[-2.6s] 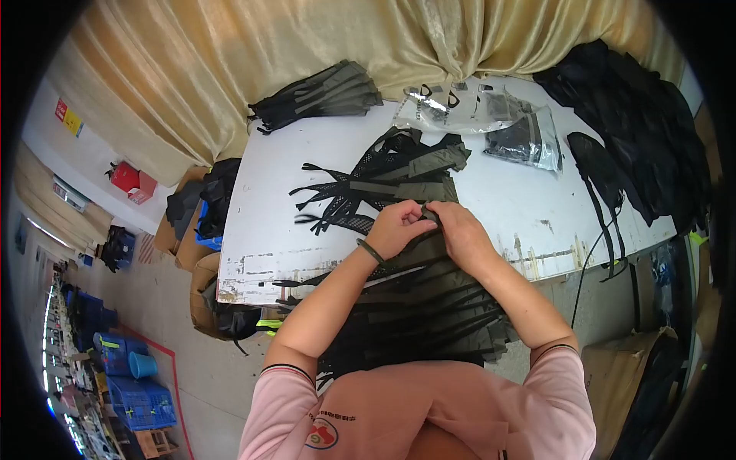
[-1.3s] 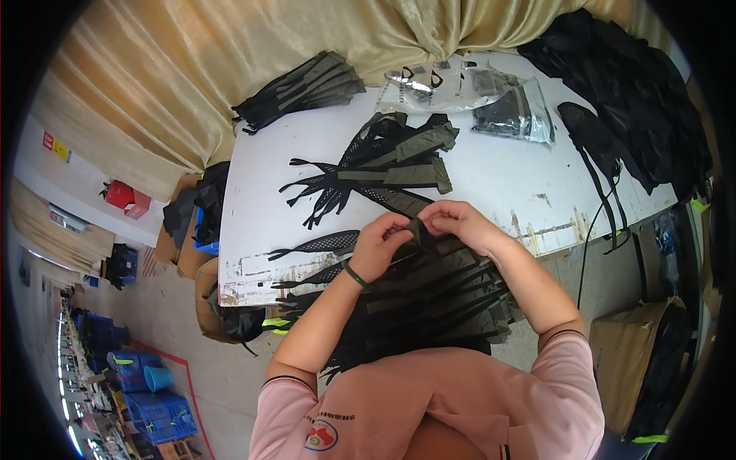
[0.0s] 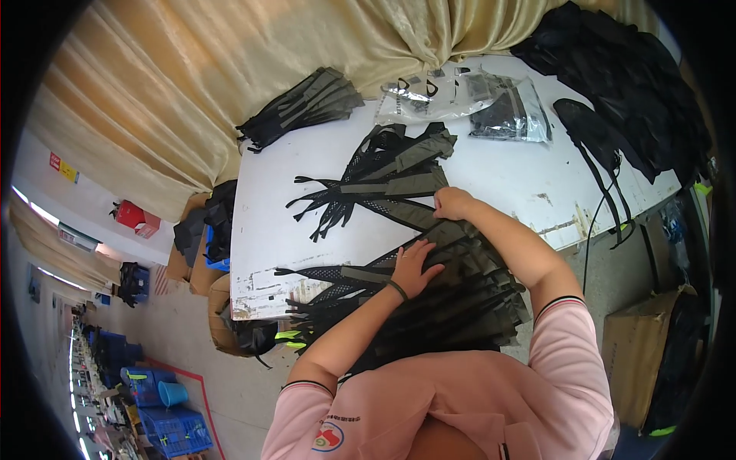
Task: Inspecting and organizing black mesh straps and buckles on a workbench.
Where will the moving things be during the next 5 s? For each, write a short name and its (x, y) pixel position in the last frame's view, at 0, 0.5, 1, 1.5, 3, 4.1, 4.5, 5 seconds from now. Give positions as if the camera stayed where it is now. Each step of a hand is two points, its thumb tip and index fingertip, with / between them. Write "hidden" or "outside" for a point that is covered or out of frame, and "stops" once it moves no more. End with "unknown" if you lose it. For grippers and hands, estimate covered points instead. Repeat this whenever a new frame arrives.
olive and black mesh strap: (391, 209) (366, 230) (366, 241) (388, 236) (412, 243) (341, 266) (341, 266) hidden
olive and black mesh strap: (385, 186) (385, 186) (385, 186) (385, 186) (385, 186) (385, 280) (389, 283) (360, 262)
left hand: (441, 268)/(432, 244) (427, 245)/(424, 232) (428, 242)/(418, 240) (432, 262)/(427, 255) (362, 275)/(352, 268) (435, 221)/(430, 213) (442, 223)/(430, 219) (439, 261)/(428, 257)
right hand: (438, 216)/(442, 208) (427, 233)/(423, 207) (438, 231)/(433, 220) (432, 234)/(437, 243) (503, 219)/(513, 229) (452, 224)/(456, 220) (452, 221)/(446, 203) (452, 225)/(455, 228)

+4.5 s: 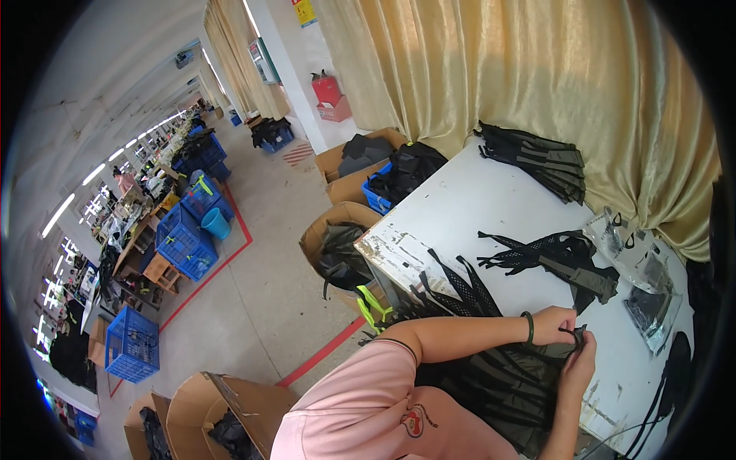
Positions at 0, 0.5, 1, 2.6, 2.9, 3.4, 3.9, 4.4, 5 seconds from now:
olive and black mesh strap: (535, 348) (527, 320) (538, 334) hidden hidden hidden hidden hidden hidden
olive and black mesh strap: (560, 268) (560, 268) (560, 268) (545, 272) (527, 298) (505, 315) (514, 312) (522, 330) (515, 336)
left hand: (571, 342)/(567, 332) (551, 364)/(549, 355) (545, 343)/(550, 340) (532, 344)/(546, 314) (556, 322)/(558, 315) (555, 342)/(552, 331) (545, 351)/(545, 342) (549, 326)/(557, 325) (557, 335)/(548, 341)
right hand: (579, 347)/(588, 333) (576, 350)/(575, 353) (570, 350)/(565, 341) (590, 293)/(594, 290) (568, 330)/(578, 320) (567, 341)/(572, 332) (565, 335)/(560, 347) (558, 351)/(554, 345) (561, 346)/(561, 341)

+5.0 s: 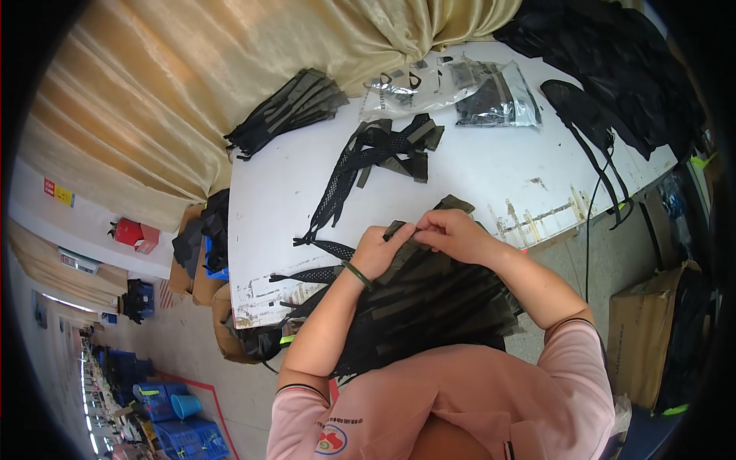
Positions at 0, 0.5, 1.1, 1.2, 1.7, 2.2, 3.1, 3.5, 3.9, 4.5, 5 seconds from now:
olive and black mesh strap: (385, 264) (374, 239) (385, 257) (385, 257) hidden hidden hidden hidden hidden hidden hidden
olive and black mesh strap: (376, 152) (376, 152) (376, 152) (379, 153) (377, 214) (378, 260) (379, 283) (382, 286) (370, 273) (390, 230) (390, 252)
left hand: (410, 231)/(412, 239) (365, 268)/(364, 254) (399, 305)/(387, 258) (398, 303)/(387, 258) (385, 219)/(359, 187) (404, 236)/(405, 228) (410, 259)/(408, 252) (396, 249)/(403, 238) (387, 241)/(392, 240) (344, 272)/(341, 267) (362, 267)/(357, 254)
right hand: (422, 235)/(419, 231) (451, 199)/(448, 204) (425, 147)/(428, 132) (420, 138)/(424, 125) (404, 253)/(390, 255) (412, 235)/(402, 221) (416, 236)/(422, 250) (422, 260)/(414, 257) (448, 208)/(446, 198) (487, 191)/(492, 194) (429, 194)/(426, 186)

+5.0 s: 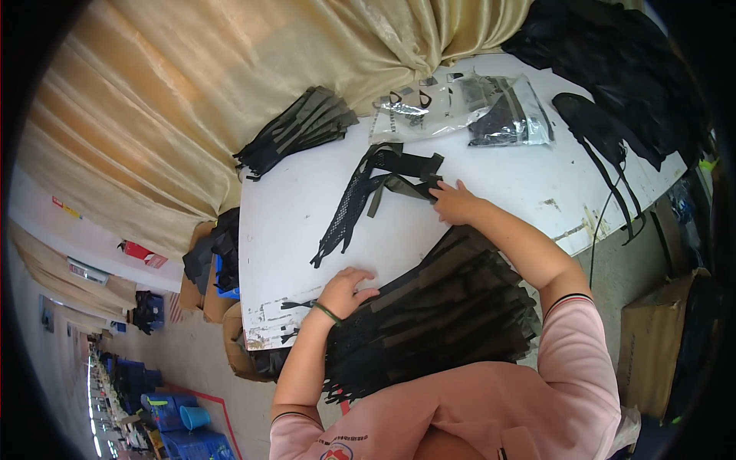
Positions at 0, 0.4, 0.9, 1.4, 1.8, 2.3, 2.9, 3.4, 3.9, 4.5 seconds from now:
olive and black mesh strap: (378, 181) (322, 286) (349, 324) (352, 334) (344, 328) (385, 301) (384, 311) (379, 302) (365, 303) (365, 303)
olive and black mesh strap: (374, 160) (374, 160) (374, 160) (374, 160) (374, 160) (374, 160) (374, 160) (374, 160) (375, 160) (390, 168)
left hand: (375, 295)/(370, 282) (420, 252)/(419, 234) (428, 245)/(424, 244) (429, 249)/(422, 247) (439, 274)/(425, 268) (420, 290)/(411, 288) (391, 270)/(400, 265) (413, 271)/(410, 263) (448, 305)/(439, 268) (418, 264)/(406, 234)
right hand: (442, 218)/(438, 210) (428, 245)/(410, 238) (444, 241)/(429, 224) (436, 242)/(426, 230) (436, 248)/(441, 248) (436, 261)/(438, 266) (429, 291)/(418, 286) (454, 220)/(451, 219) (429, 175)/(423, 169) (440, 213)/(427, 208)

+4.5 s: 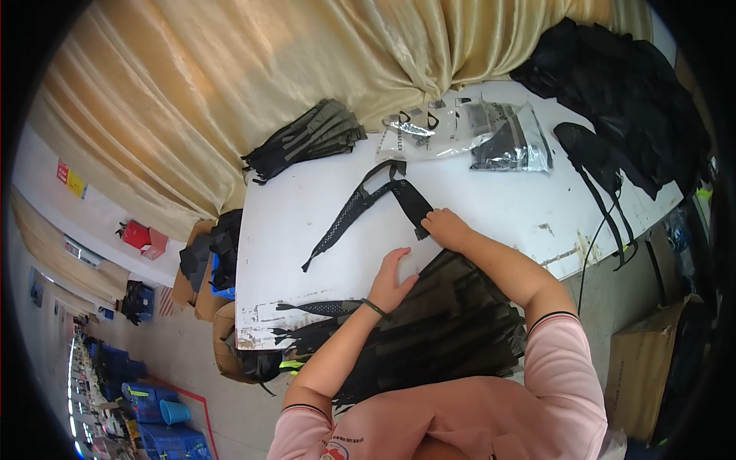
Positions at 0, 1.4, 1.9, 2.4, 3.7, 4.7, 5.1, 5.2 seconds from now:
olive and black mesh strap: (393, 185) (375, 279) (373, 296) (382, 308) (401, 292) hidden hidden hidden
olive and black mesh strap: (360, 191) (360, 191) (360, 191) (360, 191) (355, 199) (387, 291) (376, 290) (380, 294)
left hand: (414, 277)/(405, 248) (423, 292)/(412, 291) (422, 291)/(416, 293) (401, 277)/(411, 271) (357, 260)/(347, 241) (332, 292)/(349, 287) (380, 280)/(384, 264) (400, 273)/(404, 265)
right hand: (438, 232)/(426, 226) (424, 275)/(428, 275) (426, 265)/(431, 276) (429, 291)/(422, 293) (486, 264)/(488, 257) (439, 263)/(425, 248) (419, 273)/(414, 249) (413, 274)/(413, 250)

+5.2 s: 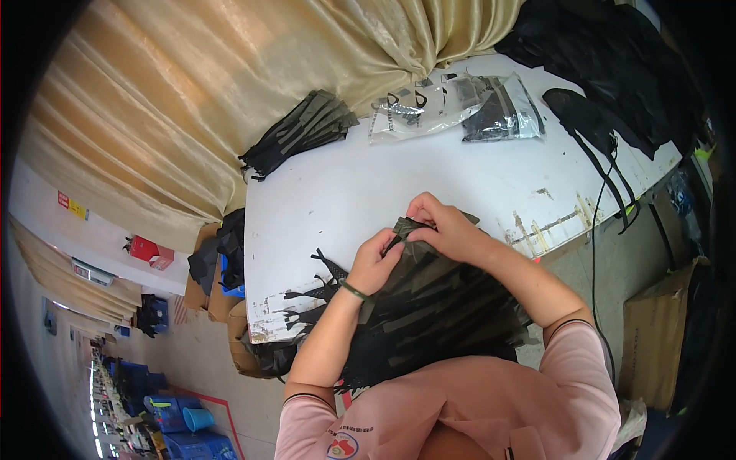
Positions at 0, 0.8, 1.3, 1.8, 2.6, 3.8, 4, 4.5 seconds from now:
olive and black mesh strap: (385, 273) (383, 284) (383, 291) (382, 286) (373, 275) hidden hidden hidden
stack of olive and black mesh straps: (428, 310) (428, 310) (428, 310) (428, 310) (428, 310) (407, 327) (412, 335) (418, 347)
left hand: (401, 247)/(404, 239) (420, 269)/(412, 265) (412, 272)/(403, 268) (395, 262)/(398, 255) (391, 255)/(393, 262) (413, 359)/(439, 354) (419, 356)/(434, 343) (424, 338)/(436, 329)
right hand: (412, 246)/(409, 221) (425, 238)/(432, 237) (423, 252)/(432, 252) (423, 256)/(416, 252) (437, 241)/(437, 232) (404, 301)/(403, 267) (408, 322)/(413, 299) (400, 354)/(414, 320)

